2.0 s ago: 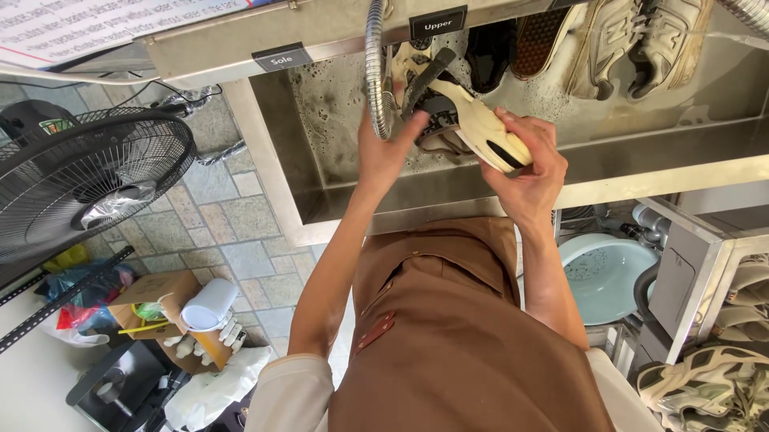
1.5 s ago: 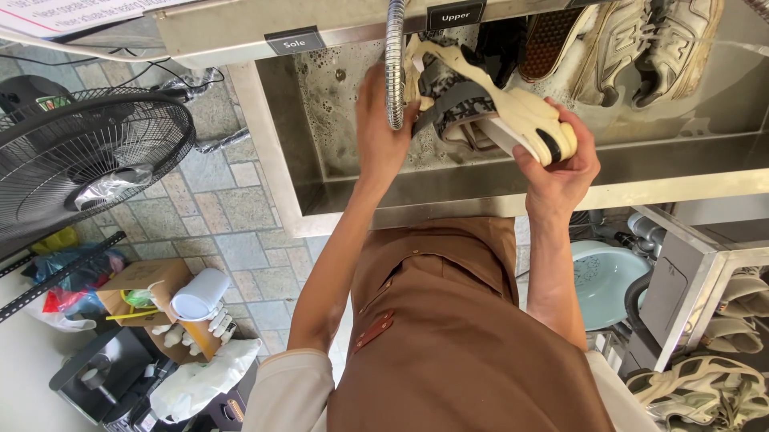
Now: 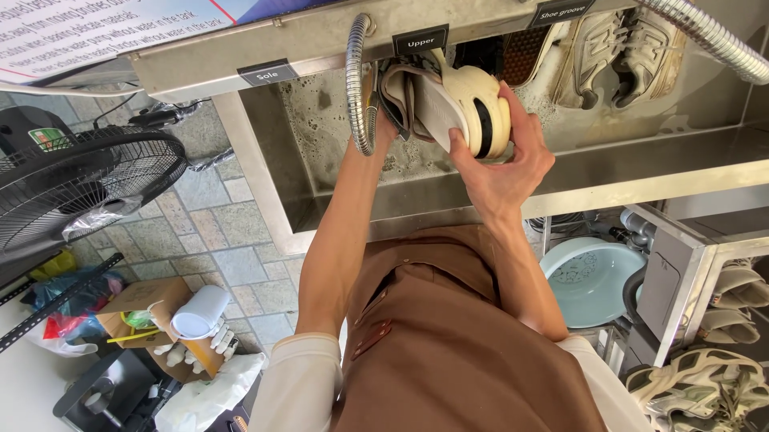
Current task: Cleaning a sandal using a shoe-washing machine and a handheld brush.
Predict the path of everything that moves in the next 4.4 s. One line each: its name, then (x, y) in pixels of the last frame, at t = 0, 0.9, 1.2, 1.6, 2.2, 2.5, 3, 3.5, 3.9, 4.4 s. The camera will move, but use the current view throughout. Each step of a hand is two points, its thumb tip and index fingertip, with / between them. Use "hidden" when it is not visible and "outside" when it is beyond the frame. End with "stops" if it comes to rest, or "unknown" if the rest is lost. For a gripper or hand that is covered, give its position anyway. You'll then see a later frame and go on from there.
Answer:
cream sandal with grey patterned straps: (442, 102) (452, 127) (456, 133) (459, 138) (448, 162) (426, 177) (401, 105) (377, 85) (365, 81) (357, 95)
left hand: (378, 60)/(396, 61) (391, 85)/(410, 83) (385, 88)/(414, 83) (392, 94)/(388, 74) (383, 137)/(387, 127) (352, 136)/(368, 108) (353, 117)/(356, 104) (333, 95)/(347, 80) (320, 101)/(323, 92) (323, 134)/(308, 122)
right hand: (456, 133)/(504, 84) (473, 182)/(515, 148) (487, 196)/(534, 172) (488, 195)/(534, 175) (490, 213)/(500, 196) (488, 225)/(489, 222) (411, 121)/(441, 78) (398, 77)/(408, 57) (401, 73)/(406, 55) (399, 63)/(403, 48)

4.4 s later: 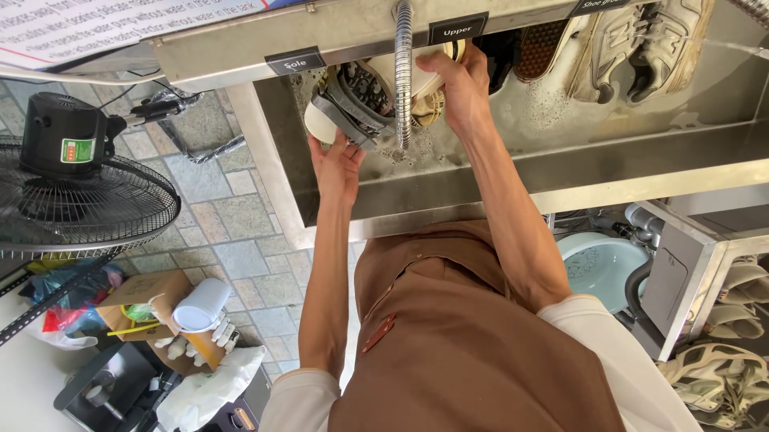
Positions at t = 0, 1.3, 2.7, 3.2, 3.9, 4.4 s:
cream sandal with grey patterned straps: (379, 91) (389, 126) (376, 130) (371, 104) (378, 125) (412, 130)
left hand: (341, 131)/(324, 118) (381, 184)/(354, 159) (355, 174)/(335, 165) (338, 134)/(314, 110) (368, 171)/(345, 150) (385, 162)/(387, 148)
right hand: (426, 60)/(429, 44) (428, 74)/(420, 60) (436, 72)/(431, 78) (445, 64)/(429, 54) (433, 67)/(433, 69) (431, 59)/(434, 48)

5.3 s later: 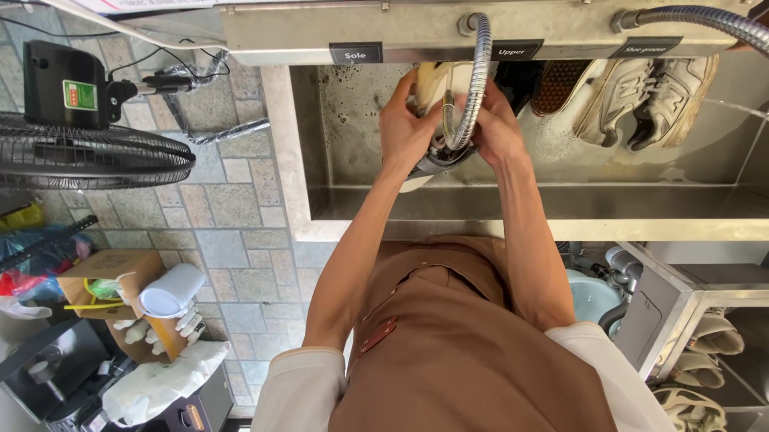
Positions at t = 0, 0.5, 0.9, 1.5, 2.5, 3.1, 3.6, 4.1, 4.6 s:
cream sandal with grey patterned straps: (437, 120) (429, 110) (415, 109) (413, 104) (399, 108) (376, 112) (340, 118) stops
left hand: (443, 104)/(420, 68) (443, 132)/(396, 76) (401, 136)/(348, 86) (399, 119)/(352, 69) (381, 126)/(335, 86) (357, 137)/(311, 101) (321, 138)/(269, 106) (325, 135)/(271, 99) (326, 134)/(273, 99)
right hand: (458, 95)/(461, 72) (478, 86)/(470, 81) (475, 82)/(464, 79) (469, 90)/(463, 88) (463, 92)/(454, 83) (425, 86)/(417, 73) (387, 91)/(387, 73) (395, 92)/(385, 86) (398, 94)/(386, 86)

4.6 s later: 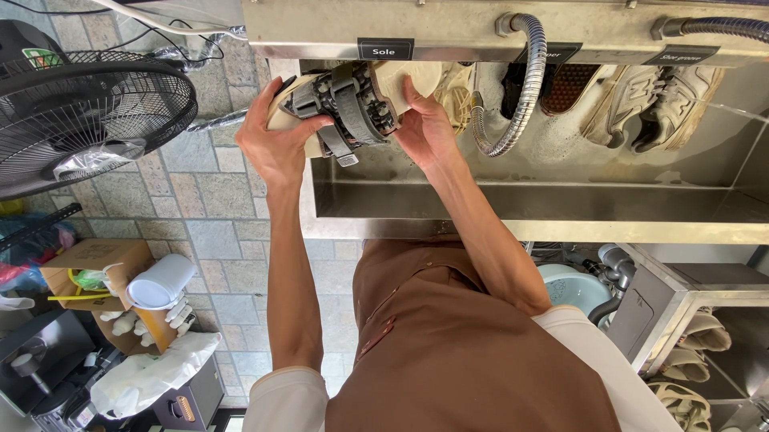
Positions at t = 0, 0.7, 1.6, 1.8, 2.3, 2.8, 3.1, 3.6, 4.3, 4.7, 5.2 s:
cream sandal with grey patterned straps: (353, 104) (399, 102) (374, 98) (364, 99) (359, 101) (359, 102) (366, 104) (419, 105) (469, 136) (474, 124) (486, 119)
left hand: (335, 120)/(279, 80) (378, 122)/(330, 77) (350, 117)/(300, 82) (341, 118)/(289, 83) (339, 115)/(285, 75) (338, 117)/(284, 79) (342, 122)/(291, 87) (397, 124)/(354, 81) (426, 167)/(395, 128) (486, 137)/(452, 74) (506, 66)/(482, 59)
right hand: (411, 81)/(398, 73) (456, 81)/(449, 65) (426, 73)/(425, 54) (415, 77)/(414, 60) (416, 78)/(407, 67) (415, 81)/(404, 71) (419, 87)/(413, 70) (480, 86)/(474, 77) (508, 141)/(519, 98) (469, 135)/(494, 97) (495, 144)/(510, 102)

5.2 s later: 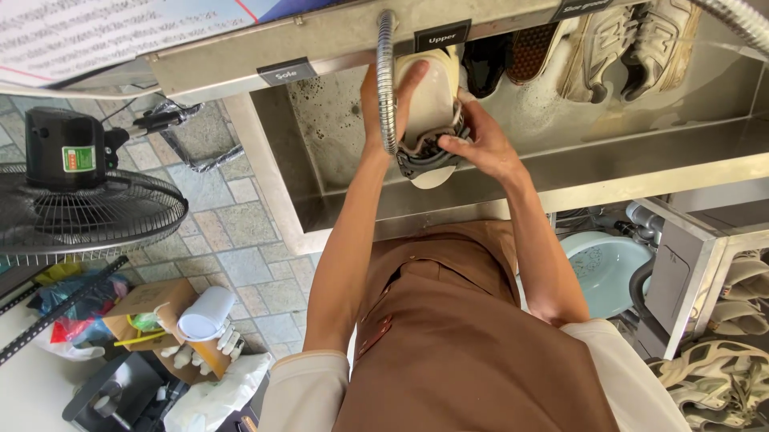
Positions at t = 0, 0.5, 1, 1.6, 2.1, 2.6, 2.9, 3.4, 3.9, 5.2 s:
cream sandal with grey patterned straps: (428, 118) (428, 118) (433, 117) (445, 113) (445, 107) (444, 100) (444, 103) (426, 106) (431, 91) (447, 124)
left hand: (426, 65)/(412, 62) (430, 60)/(419, 61) (408, 59)/(397, 65) (363, 82)/(380, 67) (347, 81)/(385, 68) (358, 71)/(403, 68) (380, 73)/(402, 68) (370, 51)/(408, 77) (391, 43)/(410, 41) (393, 77)/(433, 65)
right hand: (441, 140)/(452, 95) (441, 137)/(452, 89) (442, 124)/(450, 78) (460, 148)/(493, 95) (483, 133)/(482, 117) (473, 124)/(481, 114) (476, 135)/(485, 122) (450, 154)/(474, 128) (455, 134)/(480, 99) (482, 178)/(486, 152)

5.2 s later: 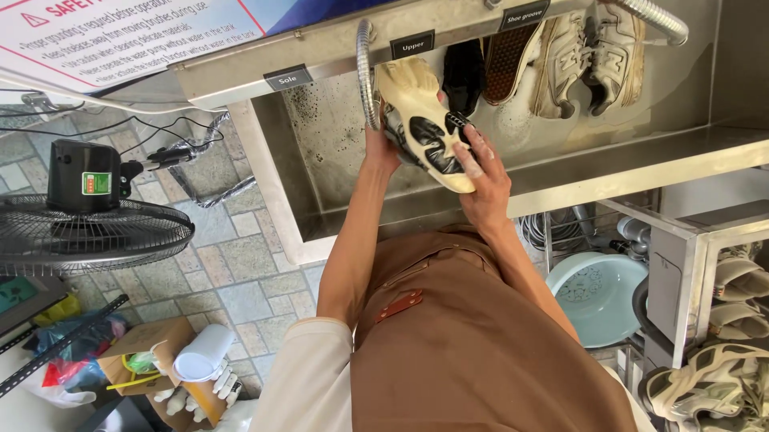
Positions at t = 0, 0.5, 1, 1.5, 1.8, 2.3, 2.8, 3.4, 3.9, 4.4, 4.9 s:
cream sandal with grey patterned straps: (427, 126) (416, 124) (415, 103) (411, 115) (414, 116) (415, 98) (408, 89) (384, 96) (381, 103) (395, 112) (394, 124)
left hand: (381, 93)/(413, 84) (359, 77)/(410, 70) (364, 74)/(393, 76) (353, 74)/(410, 67) (354, 75)/(412, 66) (357, 74)/(387, 72) (354, 73)/(375, 68) (341, 83)/(375, 79) (346, 110)/(373, 97) (368, 154)/(361, 165) (348, 152)/(354, 145)
right hand: (460, 169)/(458, 140) (453, 172)/(427, 141) (444, 134)/(430, 97) (424, 151)/(453, 96) (433, 142)/(447, 106) (434, 99)/(431, 73) (417, 74)/(416, 72) (404, 67)/(410, 73) (395, 77)/(410, 61) (415, 72)/(422, 75) (437, 92)/(430, 93)

